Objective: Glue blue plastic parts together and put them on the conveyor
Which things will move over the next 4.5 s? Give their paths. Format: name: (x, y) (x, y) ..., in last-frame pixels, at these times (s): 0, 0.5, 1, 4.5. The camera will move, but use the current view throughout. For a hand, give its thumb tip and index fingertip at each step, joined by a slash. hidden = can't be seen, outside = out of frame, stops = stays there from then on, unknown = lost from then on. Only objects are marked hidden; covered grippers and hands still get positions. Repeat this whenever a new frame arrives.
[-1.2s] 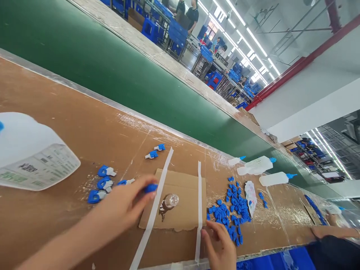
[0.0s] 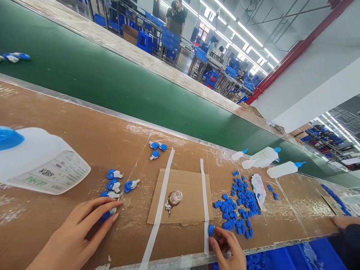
blue and white plastic part: (107, 214) (109, 211) (118, 220) hidden
blue and white plastic part: (131, 185) (131, 185) (131, 185) (130, 212)
small blue plastic cap: (211, 230) (204, 223) (195, 216) hidden
left hand: (110, 216)/(119, 205) (106, 217)/(115, 204) (111, 223)/(126, 211) (127, 211)/(136, 208)

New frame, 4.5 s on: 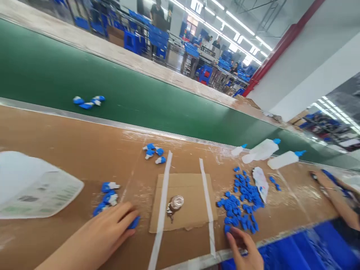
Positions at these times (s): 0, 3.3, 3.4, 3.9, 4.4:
blue and white plastic part: (133, 222) (150, 165) stops
blue and white plastic part: (110, 187) hidden (124, 189) (136, 191) (150, 203)
small blue plastic cap: hidden (229, 221) (228, 221) (224, 221) (190, 205)
right hand: (228, 235)/(228, 232) (230, 226)/(229, 221) (224, 222)/(221, 220) (225, 225)/(223, 220) (190, 211)/(191, 209)

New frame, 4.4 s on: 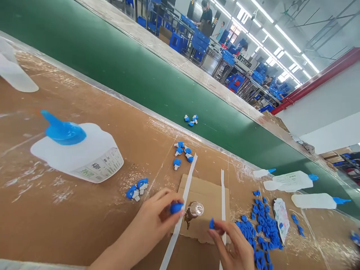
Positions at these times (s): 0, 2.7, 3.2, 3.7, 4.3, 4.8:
blue and white plastic part: (176, 208) (176, 168) (176, 165) stops
blue and white plastic part: (133, 193) hidden (133, 193) (138, 193) (165, 217) (183, 224)
small blue plastic cap: hidden (242, 247) (230, 237) (218, 226) (203, 212) hidden
left hand: (181, 207)/(183, 207) (186, 178)/(179, 170) (137, 197)/(138, 182) (140, 195)/(141, 189) (163, 213)/(179, 207) (183, 222)/(193, 218)
right hand: (214, 232)/(212, 228) (241, 250)/(240, 244) unknown

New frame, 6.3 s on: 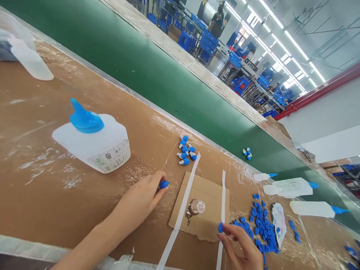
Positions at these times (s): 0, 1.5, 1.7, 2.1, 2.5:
blue and white plastic part: (164, 184) (180, 156) hidden hidden hidden
bunch of blue and white parts: (186, 151) (186, 151) (192, 155) (204, 131) (204, 132)
left hand: (164, 186)/(166, 187) (187, 159)/(184, 151) (200, 163)/(190, 143) (209, 135)/(206, 125) (209, 133)/(203, 122)

